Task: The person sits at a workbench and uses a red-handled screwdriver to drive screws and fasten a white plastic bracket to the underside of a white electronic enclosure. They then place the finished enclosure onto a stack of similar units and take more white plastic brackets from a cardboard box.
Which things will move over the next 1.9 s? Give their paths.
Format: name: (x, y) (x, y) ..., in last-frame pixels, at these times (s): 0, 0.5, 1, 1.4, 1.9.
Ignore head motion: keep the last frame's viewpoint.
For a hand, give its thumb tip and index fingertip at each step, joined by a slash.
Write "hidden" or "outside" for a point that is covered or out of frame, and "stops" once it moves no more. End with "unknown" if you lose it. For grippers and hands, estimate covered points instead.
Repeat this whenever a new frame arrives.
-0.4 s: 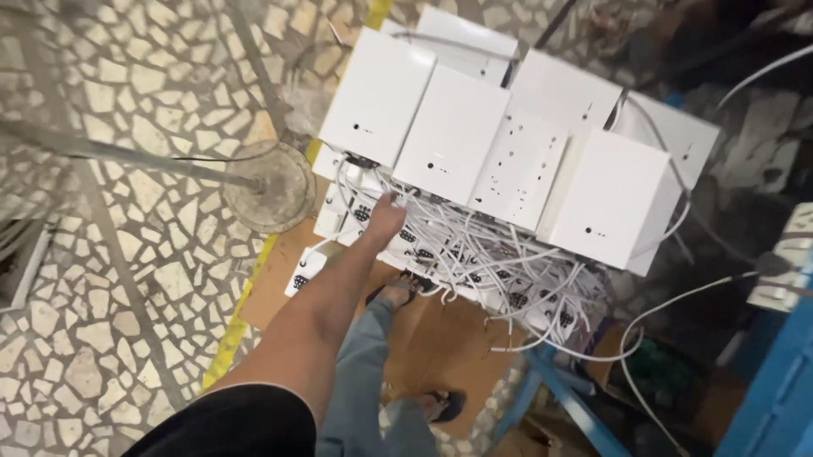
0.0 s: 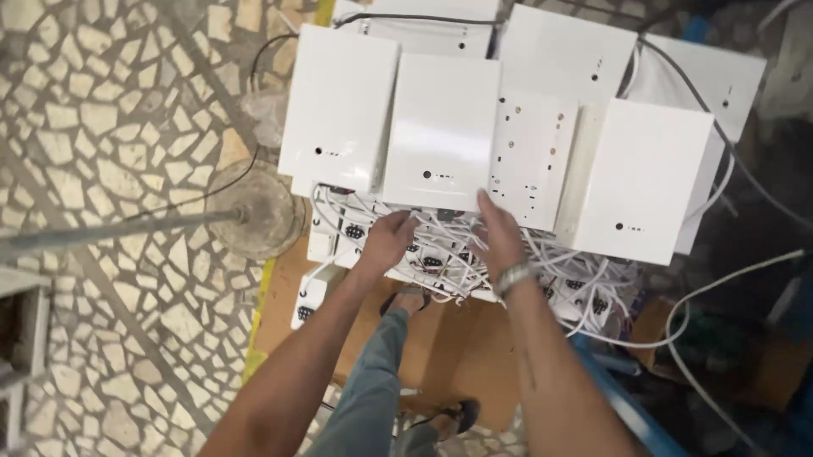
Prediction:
white electronic enclosure: (441, 131) (493, 220) outside outside outside
left hand: (415, 223)/(412, 231) (429, 306)/(436, 280) outside outside outside
right hand: (486, 199)/(483, 208) (526, 304)/(520, 287) outside outside outside

